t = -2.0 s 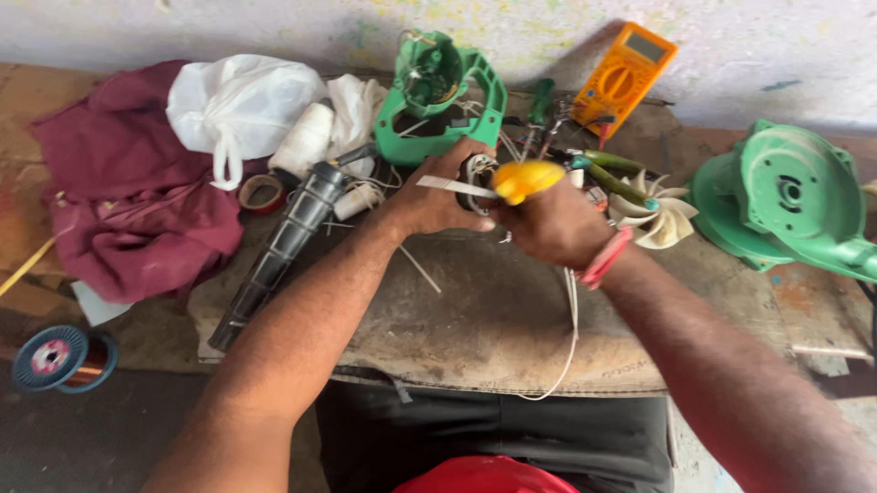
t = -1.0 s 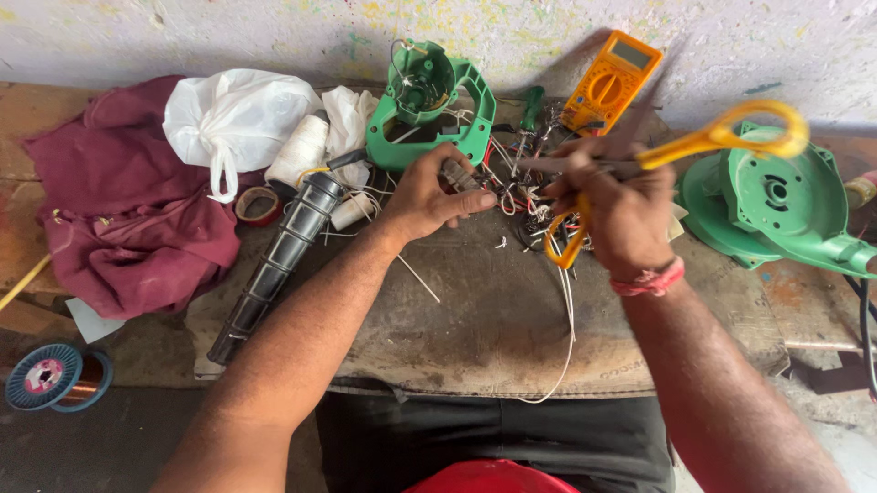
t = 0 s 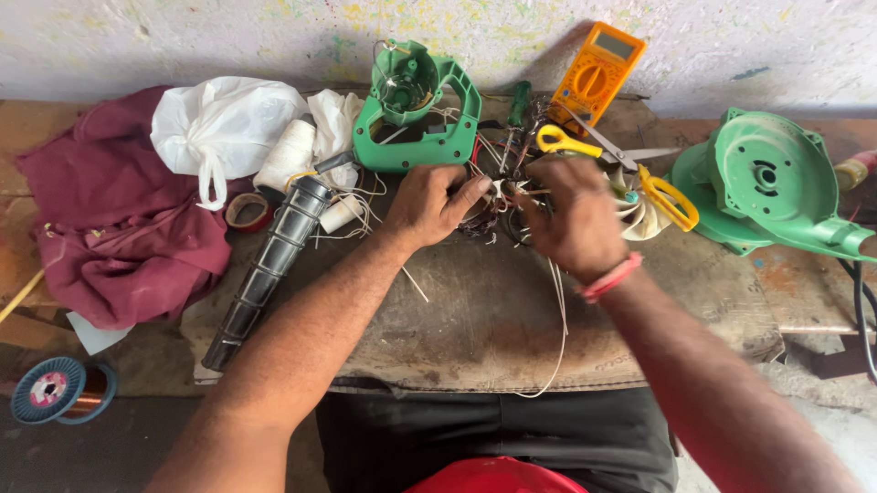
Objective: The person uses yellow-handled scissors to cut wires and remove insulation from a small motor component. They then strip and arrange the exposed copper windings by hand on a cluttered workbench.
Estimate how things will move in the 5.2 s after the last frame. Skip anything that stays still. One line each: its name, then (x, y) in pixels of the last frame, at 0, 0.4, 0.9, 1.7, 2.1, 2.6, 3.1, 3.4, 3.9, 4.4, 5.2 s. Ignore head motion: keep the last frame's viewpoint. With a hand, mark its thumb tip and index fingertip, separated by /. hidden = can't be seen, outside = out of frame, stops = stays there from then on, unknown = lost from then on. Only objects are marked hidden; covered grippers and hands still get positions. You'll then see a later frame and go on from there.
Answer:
ring-shaped motor stator with copper windings: (478, 200) (483, 193) (484, 202) (484, 204) (485, 200) (480, 199) (484, 204) (481, 191) (488, 194) (486, 194) (472, 178)
left hand: (488, 183)/(456, 198) (493, 189)/(485, 175) (492, 191)/(484, 160) (494, 189)/(489, 182) (495, 191)/(485, 170) (493, 188)/(481, 163) (487, 193)/(484, 187) (469, 188)/(475, 168) (483, 191)/(477, 176) (481, 190)/(480, 177) (460, 160)/(455, 168)
right hand: (521, 199)/(532, 173) (502, 194)/(496, 174) (506, 214)/(511, 206) (512, 223)/(497, 214) (492, 220)/(498, 208) (492, 220)/(502, 212) (549, 170)/(555, 173) (519, 204)/(515, 167) (511, 205)/(502, 165) (520, 214)/(501, 164) (489, 228)/(491, 193)

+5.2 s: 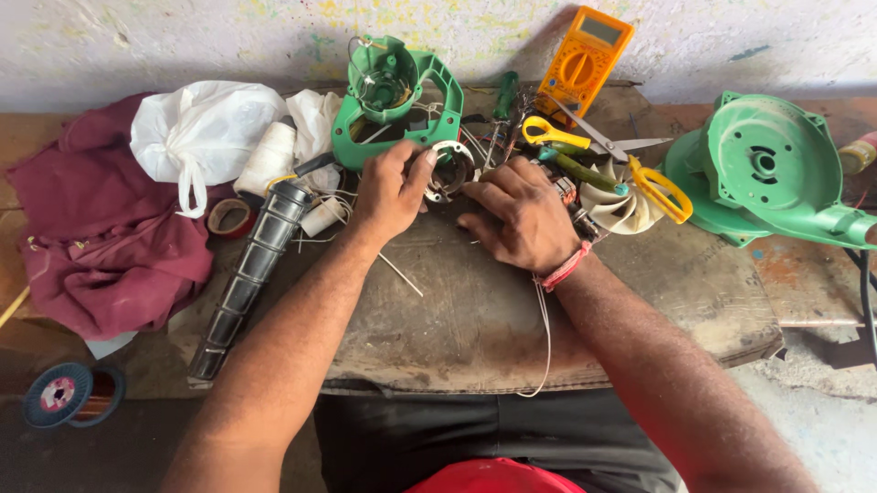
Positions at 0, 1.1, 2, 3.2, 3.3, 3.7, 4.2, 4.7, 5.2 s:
yellow-handled scissors: (619, 153) (619, 153) (619, 153) (621, 146) (627, 142) (556, 235) (504, 296) (490, 275) (487, 257)
ring-shaped motor stator with copper windings: (448, 171) (494, 188) (414, 158) (453, 191) (454, 190) (450, 187) (439, 185) stops
left hand: (433, 153)/(431, 162) (490, 225)/(477, 185) (417, 152)/(401, 151) (449, 184)/(432, 186) (446, 184)/(434, 185) (444, 178)/(441, 178) (429, 159)/(433, 153) stops
right hand: (466, 223)/(465, 187) (493, 182)/(516, 135) (481, 238)/(460, 224) (635, 155)/(636, 128) (629, 125)/(644, 116) (539, 242)/(547, 211) (485, 299)/(492, 275) (469, 279)/(462, 244) (468, 254)/(458, 226)

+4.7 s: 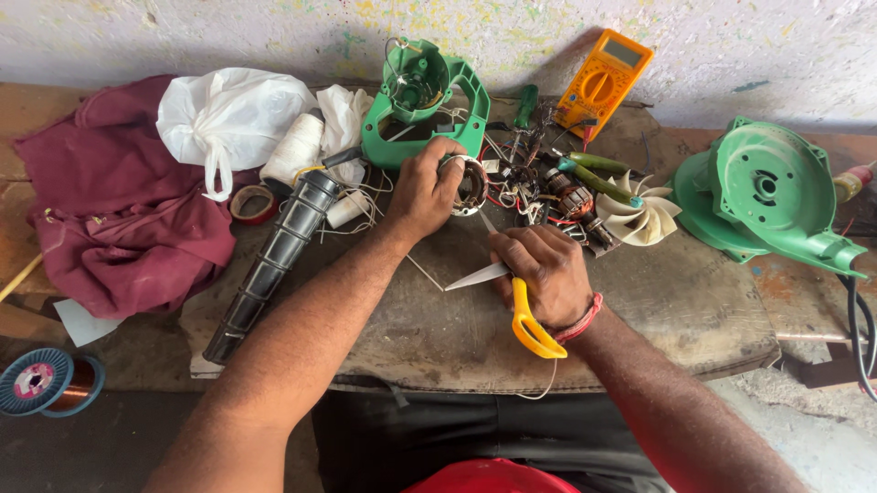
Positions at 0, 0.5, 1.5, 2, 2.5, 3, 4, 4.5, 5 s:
yellow-handled scissors: (515, 271) (512, 254) (487, 244) (492, 272) (505, 255) (497, 256) (511, 276) (562, 269) (550, 279)
left hand: (457, 158)/(460, 155) (457, 156)/(465, 155) (459, 159)/(467, 158) (465, 167)/(473, 158) (469, 170)/(474, 163) (469, 169)/(475, 162) (483, 181)/(482, 167) (489, 204)/(484, 150) (489, 205)/(485, 143)
right hand: (495, 273)/(492, 239) (495, 250)/(489, 222) (482, 249)/(480, 229) (492, 271)/(478, 238) (496, 262)/(479, 230) (488, 259)/(475, 231) (500, 281)/(481, 245) (543, 260)/(541, 227) (529, 270)/(528, 239)

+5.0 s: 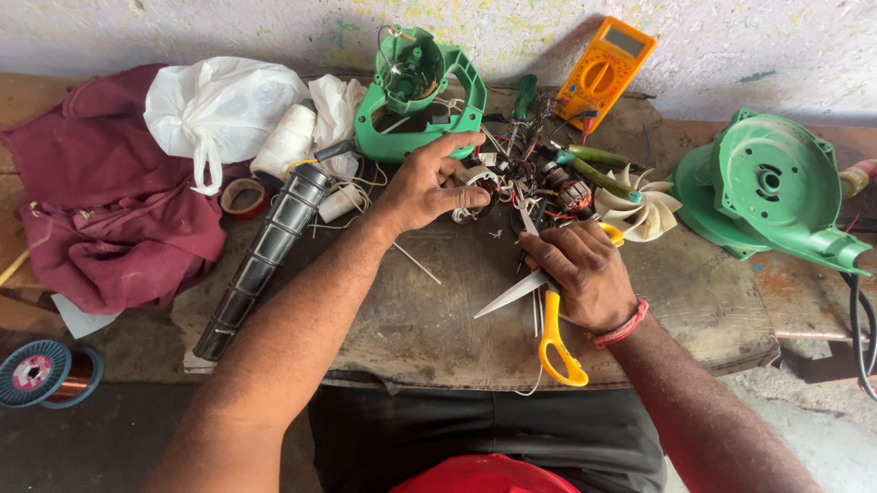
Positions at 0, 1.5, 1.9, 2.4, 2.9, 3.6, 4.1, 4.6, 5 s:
yellow-handled scissors: (548, 278) (537, 280) (596, 252) (635, 147) (613, 153) (626, 121) stops
ring-shaped motor stator with copper windings: (476, 190) (481, 191) (474, 186) (482, 192) (480, 187) (507, 122) (524, 130) (508, 115) (517, 120)
left hand: (486, 201)/(483, 137) (491, 188)/(495, 161) (478, 186)/(479, 161) (482, 219)/(491, 197) (504, 219)/(481, 138) (514, 159)/(519, 45) (541, 172)/(536, 67) (518, 139)/(527, 72) (525, 149)/(535, 80)
right hand: (527, 268)/(526, 237) (510, 278)/(498, 248) (592, 219)/(600, 185) (640, 154)/(668, 124) (613, 169)/(646, 127) (574, 104)/(590, 106) (530, 139)/(528, 118) (526, 144)/(531, 129) (531, 141)/(528, 142)

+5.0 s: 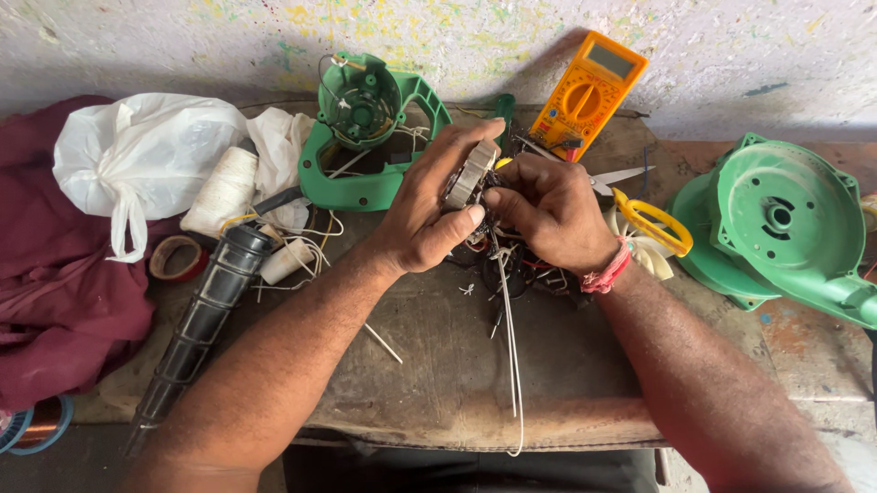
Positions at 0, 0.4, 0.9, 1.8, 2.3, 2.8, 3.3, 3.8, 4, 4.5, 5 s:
ring-shaped motor stator with copper windings: (471, 175) (469, 171) (466, 169) (479, 188) (474, 180) (467, 184) (459, 161) (476, 182) (478, 180) (482, 173) (482, 170)
left hand: (477, 218)/(489, 128) (476, 206)/(493, 131) (459, 189)/(494, 150) (494, 217)/(500, 143) (486, 205)/(495, 137) (482, 211)/(487, 139) (456, 172)/(477, 128) (484, 193)/(497, 154) (491, 186)/(498, 152) (482, 170)/(502, 154) (482, 163)/(501, 159)
right hand: (491, 196)/(490, 194) (499, 189)/(505, 182) (504, 191)/(507, 177) (493, 202)/(500, 189) (494, 202)/(493, 191) (491, 198)/(516, 209) (492, 199)/(493, 182) (490, 201)/(501, 209) (498, 196)/(508, 202) (499, 193)/(507, 199) (501, 193)/(506, 190)

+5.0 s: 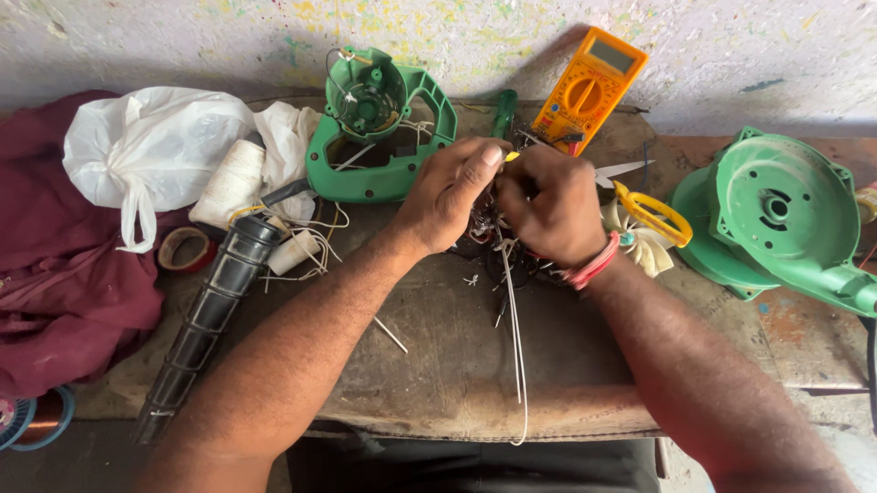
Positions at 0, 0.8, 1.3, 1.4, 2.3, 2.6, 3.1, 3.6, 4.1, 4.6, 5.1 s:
ring-shaped motor stator with copper windings: (491, 160) (478, 165) (492, 163) (478, 150) (513, 173) (507, 175) (497, 184) (496, 179) (511, 165) (509, 162) (531, 140)
left hand: (491, 152)/(508, 151) (479, 149)/(492, 147) (482, 148)/(505, 170) (459, 135)/(485, 124) (497, 181)/(477, 155) (494, 187)/(493, 162) (479, 183)/(477, 169) (483, 166)/(476, 157) (459, 134)/(458, 140) (461, 134)/(445, 140) (473, 148)/(465, 164)
right hand: (509, 183)/(514, 180) (492, 197)/(495, 184) (483, 191)/(490, 183) (486, 191)/(506, 139) (485, 234)/(508, 132) (480, 232)/(500, 133) (470, 236)/(489, 138) (473, 229)/(492, 137) (478, 211)/(506, 121) (477, 204)/(511, 122) (496, 180)/(538, 105)

